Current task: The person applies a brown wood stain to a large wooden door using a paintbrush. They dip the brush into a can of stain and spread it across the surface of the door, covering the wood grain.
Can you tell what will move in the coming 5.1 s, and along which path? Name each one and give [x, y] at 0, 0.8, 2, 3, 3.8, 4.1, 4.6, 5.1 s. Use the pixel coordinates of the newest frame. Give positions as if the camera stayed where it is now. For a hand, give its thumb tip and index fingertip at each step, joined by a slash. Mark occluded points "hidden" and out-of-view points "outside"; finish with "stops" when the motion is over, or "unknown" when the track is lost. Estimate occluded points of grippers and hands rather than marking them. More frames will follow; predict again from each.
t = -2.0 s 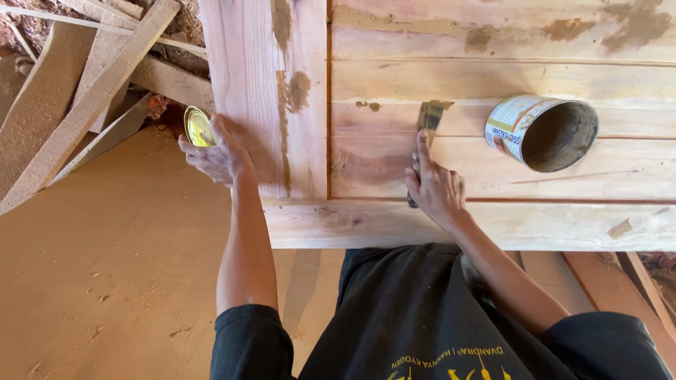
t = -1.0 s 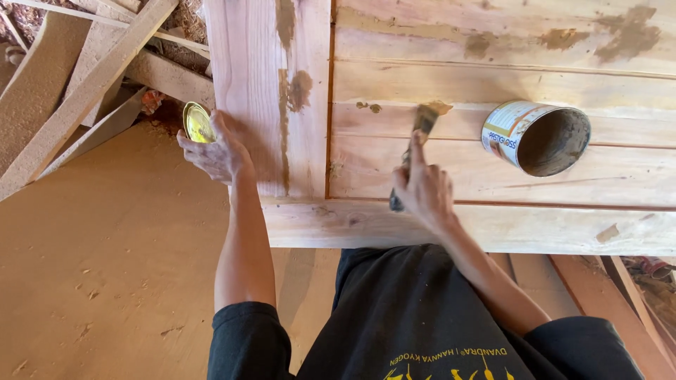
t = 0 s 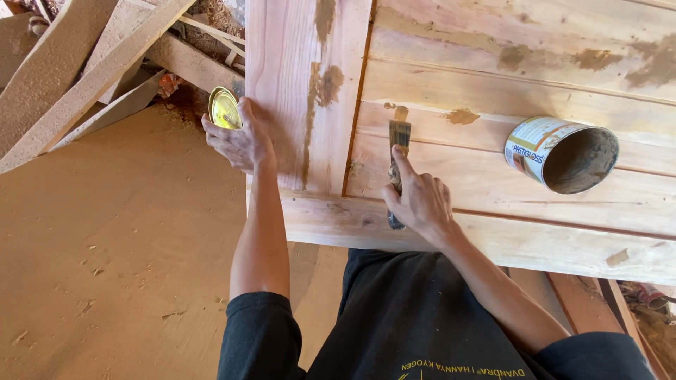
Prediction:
putty knife with dark handle: [398, 167] [381, 156] [373, 155] [406, 105] [456, 126] [467, 160] [396, 169] [394, 152]
round gold metal lid: [225, 110] [229, 104] [232, 98] [229, 98] [226, 91] [221, 89] [213, 80] [228, 78]
left hand: [242, 97]/[205, 119] [247, 91]/[208, 113] [251, 86]/[211, 107] [249, 83]/[211, 106] [247, 77]/[206, 99] [243, 74]/[200, 95] [231, 65]/[192, 86] [240, 58]/[202, 79]
right hand: [388, 187]/[391, 147] [371, 167]/[381, 126] [365, 171]/[374, 129] [429, 129]/[400, 103] [473, 140]/[451, 107] [474, 177]/[457, 140] [409, 185]/[388, 159] [398, 168]/[378, 145]

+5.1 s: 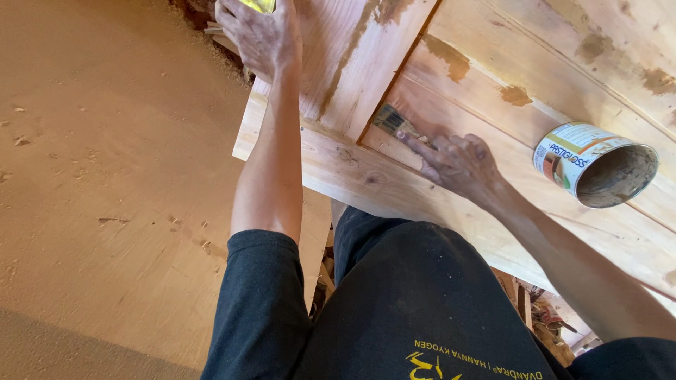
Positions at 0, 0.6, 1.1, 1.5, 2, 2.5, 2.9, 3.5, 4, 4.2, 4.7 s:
putty knife with dark handle: [416, 139] [419, 141] [423, 150] [418, 149] [415, 142] [418, 137] [432, 173] [461, 283] [518, 325] [538, 342] [537, 348]
white labelled tin can: [595, 165] [595, 165] [595, 165] [595, 165] [595, 165] [595, 165] [595, 165] [595, 165] [595, 165] [493, 207] [494, 205]
round gold metal lid: [257, 2] outside outside outside outside outside outside [414, 171] [467, 203] [475, 189] [471, 181]
left hand: outside outside outside outside outside outside outside [431, 200]/[409, 141] [459, 224]/[480, 187] [469, 215]/[483, 162] [500, 198]/[487, 128]
right hand: [415, 156]/[402, 128] [429, 162]/[413, 131] [427, 177]/[420, 142] [432, 168]/[413, 140] [425, 162]/[409, 135] [431, 158]/[413, 126] [439, 198]/[433, 161] [451, 308]/[470, 273] [500, 342]/[521, 317] [528, 353]/[545, 335] [532, 354]/[542, 339]

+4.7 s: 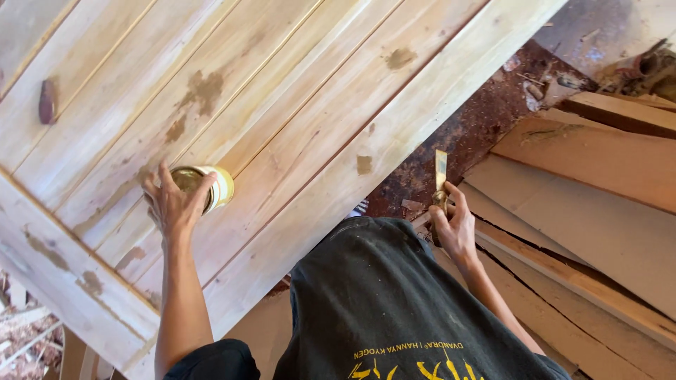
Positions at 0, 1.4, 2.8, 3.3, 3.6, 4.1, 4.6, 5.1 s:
putty knife with dark handle: [439, 195] [395, 183] [617, 137] outside outside outside outside outside
white labelled tin can: [207, 188] [161, 183] outside outside outside outside outside outside
round gold metal lid: [190, 190] [158, 184] outside outside outside outside outside outside
left hand: [218, 175]/[164, 162] [196, 190]/[127, 167] outside outside outside outside outside outside
right hand: [431, 207]/[444, 182] [389, 197]/[399, 178] [625, 132]/[611, 140] unknown

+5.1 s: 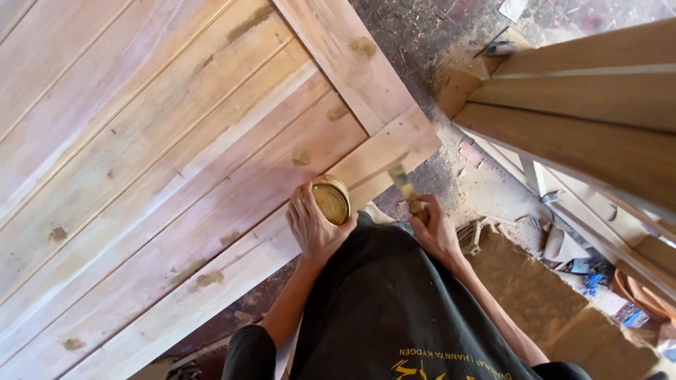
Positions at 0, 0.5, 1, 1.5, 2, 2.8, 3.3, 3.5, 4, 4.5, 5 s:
putty knife with dark handle: [413, 199] [380, 192] [380, 193] [368, 198] [367, 197] [370, 202] [372, 199] [379, 189] [372, 189] [375, 196] [380, 198]
white labelled tin can: [331, 198] [342, 202] [340, 197] [338, 199] [342, 197] [345, 199] [347, 199] [350, 191] [346, 190] [345, 191] [340, 192]
left hand: [352, 216]/[312, 182] [360, 210]/[315, 188] [358, 204]/[310, 183] [352, 204]/[305, 186] [354, 203]/[308, 185] [354, 203]/[309, 184] [355, 203]/[312, 181] [357, 211]/[324, 170] [356, 195]/[317, 167] [354, 197]/[321, 171] [350, 196]/[317, 170]
right hand: [411, 222]/[415, 201] [378, 203]/[385, 192] [381, 204]/[388, 196] [365, 204]/[374, 203] [360, 205]/[359, 193] [349, 193]/[358, 199] [354, 190]/[360, 194] [362, 182]/[366, 187] [355, 180]/[364, 187] [354, 185]/[362, 192] [362, 191]/[370, 196]

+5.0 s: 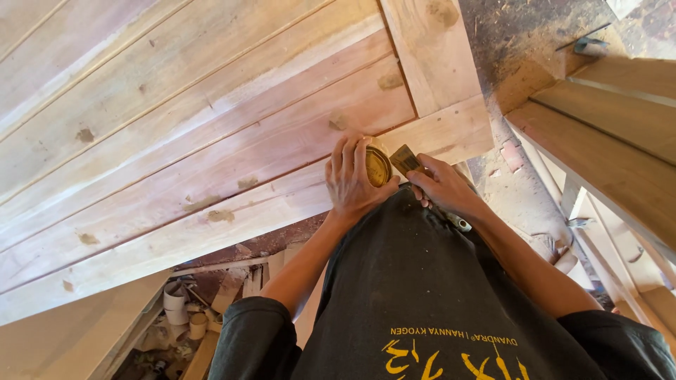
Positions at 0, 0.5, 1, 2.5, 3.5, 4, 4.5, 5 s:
putty knife with dark handle: [426, 186] [422, 190] [414, 189] [430, 197] [356, 176] stops
round gold metal lid: [375, 166] [376, 169] [376, 172] [354, 168] [281, 177] stops
left hand: [394, 175]/[368, 139] [394, 180]/[370, 140] [393, 185]/[375, 143] [384, 180]/[355, 134] [329, 182]/[289, 148] [366, 203]/[327, 146] stops
right hand: [409, 173]/[415, 180] [405, 177]/[408, 163] [400, 178]/[404, 168] [409, 204]/[417, 204] [361, 187]/[361, 172] [357, 183]/[361, 174] [354, 185]/[357, 177] [352, 182]/[353, 174]

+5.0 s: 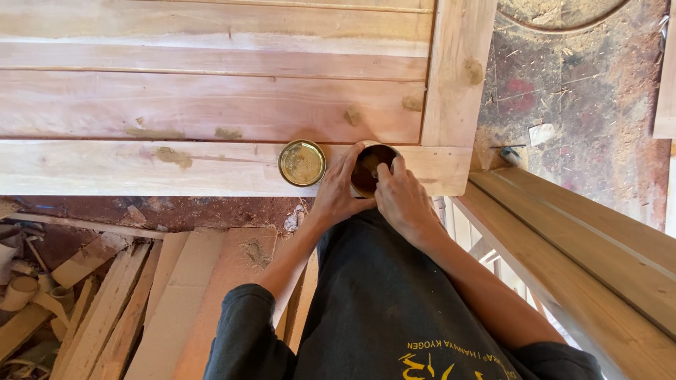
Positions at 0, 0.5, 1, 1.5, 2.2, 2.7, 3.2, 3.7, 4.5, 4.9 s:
putty knife with dark handle: [383, 177] [386, 172] [384, 176] [392, 172] [386, 173] [407, 185] [422, 199] [439, 199] [442, 208] [443, 198]
white labelled tin can: [374, 170] [372, 172] [377, 171] [377, 171] [377, 172] [379, 171] [391, 172] [403, 176] [397, 167] [401, 170]
left hand: [378, 203]/[361, 144] [380, 205]/[362, 144] [381, 203]/[365, 144] [383, 205]/[366, 144] [382, 204]/[365, 145] [384, 208]/[366, 144] [394, 200]/[381, 144] [425, 199]/[416, 148] [417, 188]/[405, 139] [423, 190]/[414, 143]
right hand: [382, 185]/[384, 177] [389, 181]/[390, 174] [386, 187]/[387, 180] [397, 183]/[398, 178] [386, 184]/[385, 174] [411, 194]/[410, 183] [439, 208]/[430, 202] [453, 206]/[446, 196] [456, 221]/[448, 211] [457, 210]/[450, 198]

